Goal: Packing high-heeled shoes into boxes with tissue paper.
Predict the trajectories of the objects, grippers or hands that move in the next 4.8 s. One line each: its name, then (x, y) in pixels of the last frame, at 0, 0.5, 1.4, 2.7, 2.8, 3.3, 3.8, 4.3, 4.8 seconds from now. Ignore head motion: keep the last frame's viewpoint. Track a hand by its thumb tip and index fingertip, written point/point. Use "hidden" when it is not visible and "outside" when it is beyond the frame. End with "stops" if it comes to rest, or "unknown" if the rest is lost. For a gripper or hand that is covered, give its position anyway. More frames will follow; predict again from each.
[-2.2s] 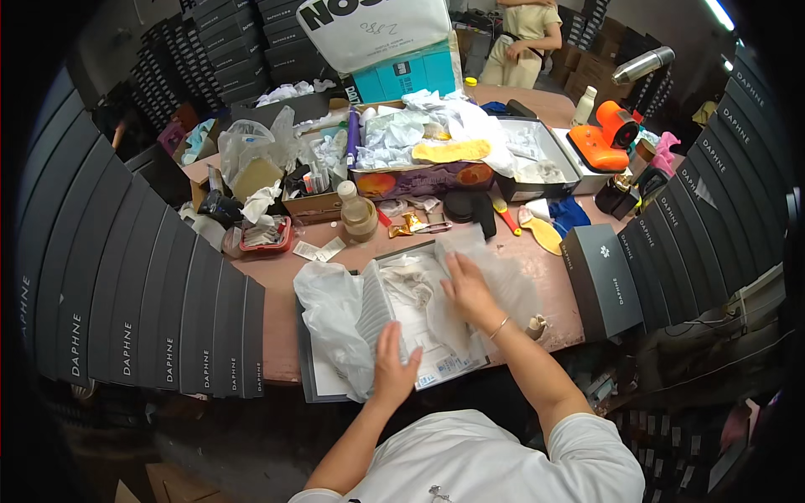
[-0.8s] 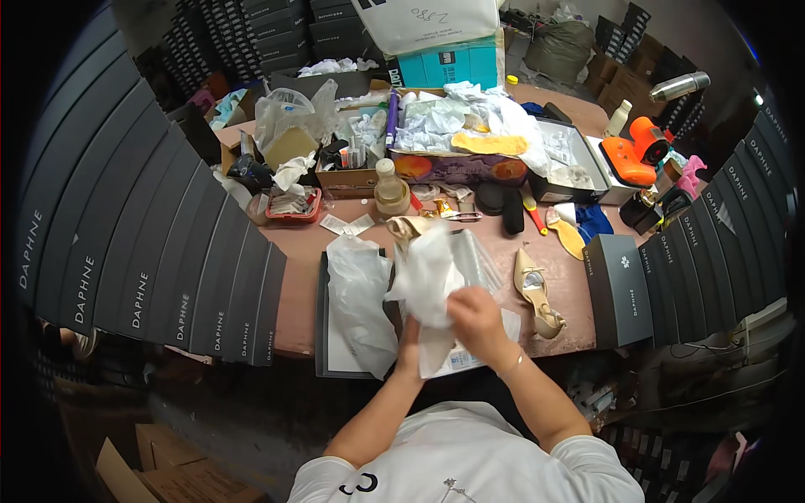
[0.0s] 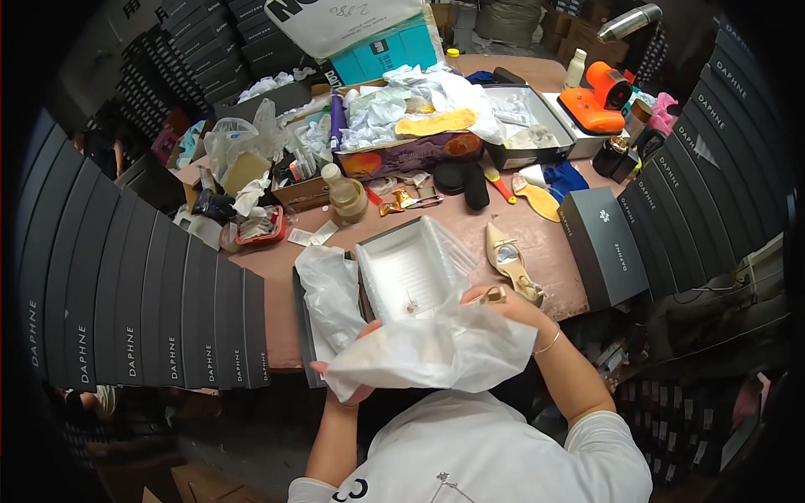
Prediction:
beige high-heeled shoe: (447, 329) (496, 248) (378, 329) (375, 331) (376, 332) (373, 336) (374, 344) (368, 363) (365, 365)
white tissue shoe bag: (428, 352) (360, 264) (394, 267) stops
crumpled paper stuffing wad: hidden (485, 233) (414, 279) stops
white toe insert: hidden hidden (364, 318) (358, 314) (362, 315) (421, 291) (427, 306) stops
left hand: (324, 352)/(374, 324) (407, 310)/(402, 298) (338, 322)/(382, 312) (335, 320)/(374, 310) (335, 324)/(374, 310) (333, 327)/(369, 317) (317, 332)/(351, 313) (320, 312)/(337, 301) (321, 310)/(336, 299)
right hand: (473, 312)/(460, 303) (530, 257)/(532, 246) (428, 292)/(429, 287) (429, 295)/(428, 293) (425, 301)/(424, 300) (418, 305)/(414, 290) (347, 358)/(340, 339) (342, 388)/(339, 346) (368, 365)/(371, 359)

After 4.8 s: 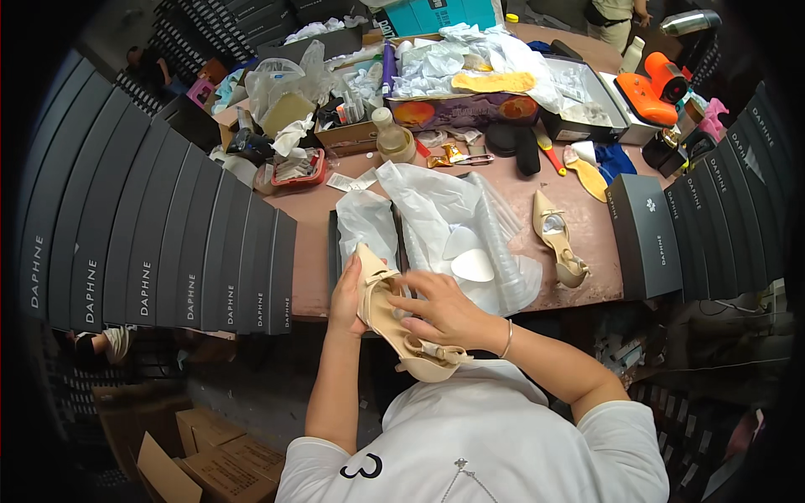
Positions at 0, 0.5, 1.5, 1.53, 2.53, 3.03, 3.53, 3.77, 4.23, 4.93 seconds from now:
beige high-heeled shoe: (396, 322) (409, 329) (416, 325) (412, 322) (418, 316) (432, 315) (460, 270) (466, 269) (434, 206) (451, 303)
beige high-heeled shoe: (557, 240) (557, 240) (557, 240) (557, 240) (557, 240) (557, 240) (557, 240) (557, 240) (601, 223) (499, 286)
crumpled paper stuffing wad: (463, 239) (463, 239) (463, 239) (463, 239) (461, 233) (425, 292) (455, 247) (462, 247) hidden hidden
white toe insert: (473, 265) (473, 265) (408, 304) (403, 302) (409, 294) hidden hidden hidden hidden hidden
left hand: (357, 260)/(374, 250) (374, 273)/(379, 257) (407, 312)/(421, 309) (404, 309)/(421, 308) (397, 305)/(424, 304) (410, 303)/(438, 305) (432, 277)/(447, 274) (442, 302)/(461, 281) (448, 250)/(456, 239) (432, 272)/(461, 287)
right hand: (402, 321)/(405, 316) (407, 322)/(401, 299) (465, 244)/(458, 228) (466, 242)/(459, 225) (465, 242)/(463, 227) (422, 294)/(425, 255) (531, 239)/(533, 200) (599, 262)/(593, 226) (582, 250)/(580, 232) (510, 273)/(479, 282)

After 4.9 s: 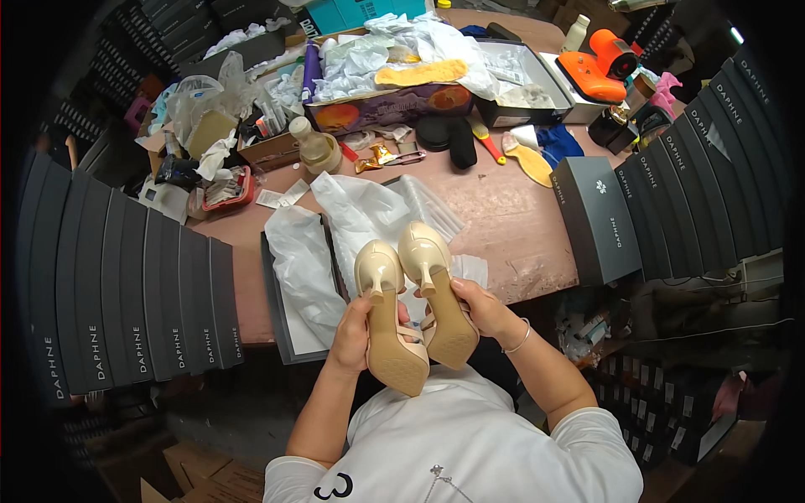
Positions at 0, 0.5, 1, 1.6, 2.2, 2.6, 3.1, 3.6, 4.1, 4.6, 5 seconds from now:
beige high-heeled shoe: (390, 321) (380, 309) (366, 338) (510, 248) (525, 304) (481, 269) (486, 253) (422, 233) (359, 223) (533, 237) (390, 294)
beige high-heeled shoe: (439, 296) (509, 229) stops
white tissue shoe bag: (365, 220) (365, 220) (365, 220) (380, 167) (441, 204) (459, 201) (497, 257) (458, 273) (351, 224) (519, 245) (399, 293)
left hand: (365, 291)/(399, 302) (354, 279)/(392, 281) (390, 359)/(394, 339) (363, 70)/(361, 87) (419, 212)/(440, 169) (407, 255)/(434, 208) (486, 357)/(534, 330) (456, 384)/(437, 337) (371, 297)/(342, 269) (387, 239)/(388, 234) (365, 252)/(368, 239)
right hand: (449, 282)/(418, 293) (501, 223)/(500, 218) (431, 335)/(398, 321) (572, 286)/(532, 270) (595, 330)/(542, 321) (539, 280)/(499, 274) (518, 299)/(489, 255) (475, 287)/(448, 238) (496, 305)/(435, 283) (498, 286)/(504, 254) (385, 280)/(387, 244)

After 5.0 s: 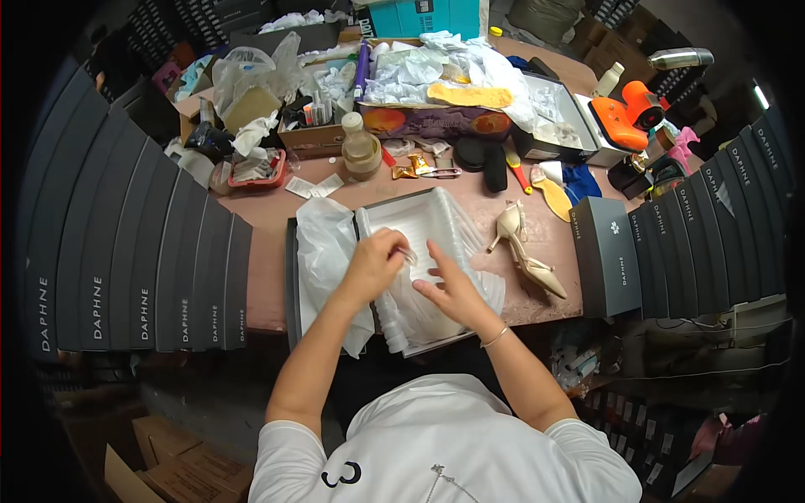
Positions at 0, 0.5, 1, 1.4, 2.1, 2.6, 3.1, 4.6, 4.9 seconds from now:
beige high-heeled shoe: (415, 299) (401, 275) (392, 263) hidden hidden hidden hidden hidden hidden
beige high-heeled shoe: (526, 254) (526, 254) (526, 254) (549, 247) (455, 375) (441, 314) (557, 332) (443, 304) (442, 290)
white tissue shoe bag: (425, 299) (411, 280) (396, 264) hidden hidden hidden hidden hidden hidden
white tissue shoe bag: (327, 264) (327, 264) (327, 264) (327, 264) (327, 264) (330, 276) (372, 167) (371, 236) (439, 278)
white ribbed foam liner: (455, 249) (438, 261) (438, 272) (442, 271) stops
left hand: (400, 255)/(406, 243) (387, 340)/(400, 350) (440, 366)/(432, 360) (435, 307)/(427, 281) (415, 358)/(424, 333) (308, 207)/(303, 216) (353, 170)/(331, 175) (391, 305)/(389, 294) (466, 368)/(475, 358)
right hand: (414, 285)/(420, 251) (418, 320)/(425, 299) (418, 326)/(418, 313) (524, 271)/(535, 248) (482, 332)/(450, 285) (495, 355)/(469, 345) (597, 334)/(507, 319) (495, 283)/(449, 274) (442, 284)/(414, 259)

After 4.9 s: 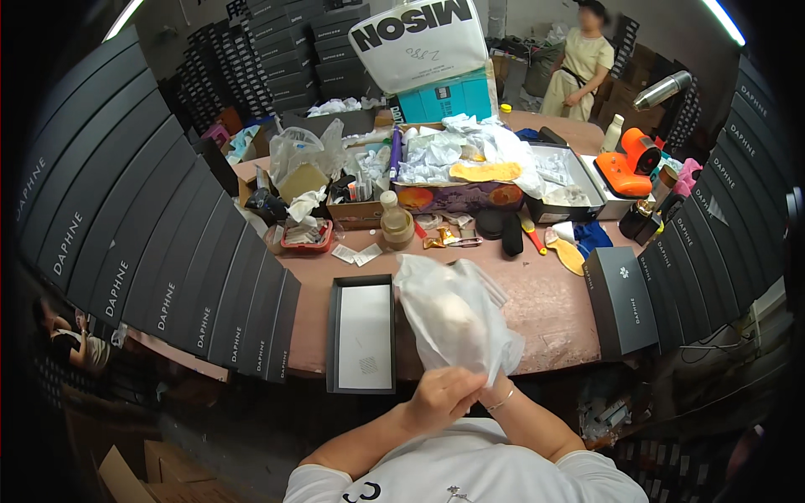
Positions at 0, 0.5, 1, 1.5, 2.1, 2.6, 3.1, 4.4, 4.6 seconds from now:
beige high-heeled shoe: (450, 314) (405, 316) (441, 309) (436, 318) (424, 313) hidden hidden hidden hidden
white tissue shoe bag: (455, 317) (410, 342) (439, 314) (436, 323) (425, 317) hidden hidden hidden hidden
gray shoebox base: (453, 327) (453, 327) (453, 327) (453, 327) (453, 327) (433, 336) (446, 336) (621, 300) (621, 300)
gray DAPHNE shoebox lid: (362, 333) (362, 333) (362, 333) (362, 333) (362, 333) (363, 332) (458, 329) (642, 289) (642, 289)
white ribbed foam liner: (484, 287) (484, 287) (484, 287) (518, 309) (541, 309) (436, 310) (412, 298) hidden hidden
left hand: (478, 391)/(483, 379) (375, 355)/(372, 340) (423, 300)/(403, 284) (465, 328)/(447, 315) (443, 329)/(437, 315) (393, 371)/(388, 364) (418, 361)/(397, 335) (416, 372)/(414, 353) (414, 366)/(413, 348)
right hand: (457, 321)/(436, 304) (401, 386)/(391, 371) (455, 360)/(469, 312) (504, 351)/(500, 369) (507, 321)/(505, 306) (422, 367)/(426, 320) (482, 330)/(486, 314) (327, 218)/(255, 162) unknown

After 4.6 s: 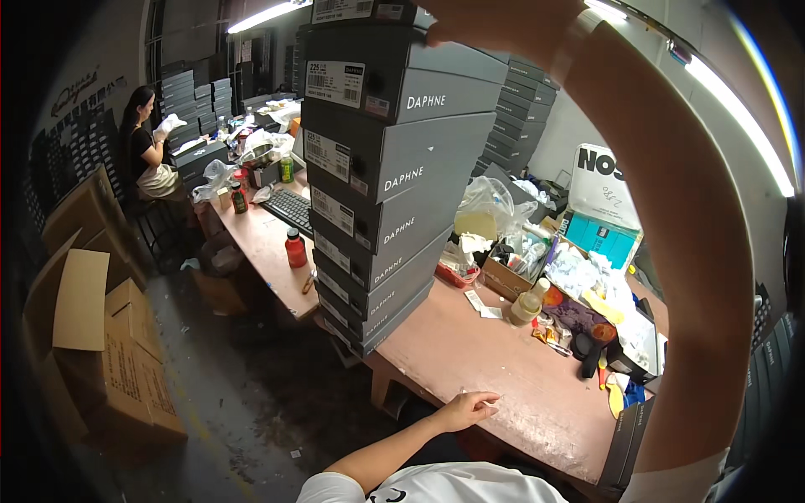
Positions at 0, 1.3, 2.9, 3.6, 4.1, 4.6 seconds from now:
gray shoebox base: (371, 13) (522, 401) (518, 393) stops
gray DAPHNE shoebox lid: hidden (525, 398) (462, 356) stops
white ribbed foam liner: hidden hidden (575, 387) (536, 400) (532, 397) (528, 395)
shoe wrapped in white tissue: hidden hidden (559, 377) (574, 415) (584, 410) (584, 410)
left hand: (493, 409)/(495, 396) (501, 407)/(494, 409) (513, 427)/(525, 410) (498, 438)/(507, 419) (471, 396)/(473, 394) (510, 400)/(512, 387)
right hand: (423, 26)/outside (545, 435)/(534, 440) (536, 396)/(540, 388) (579, 403)/(583, 388) (531, 426)/(528, 420) (484, 434)/(481, 408)

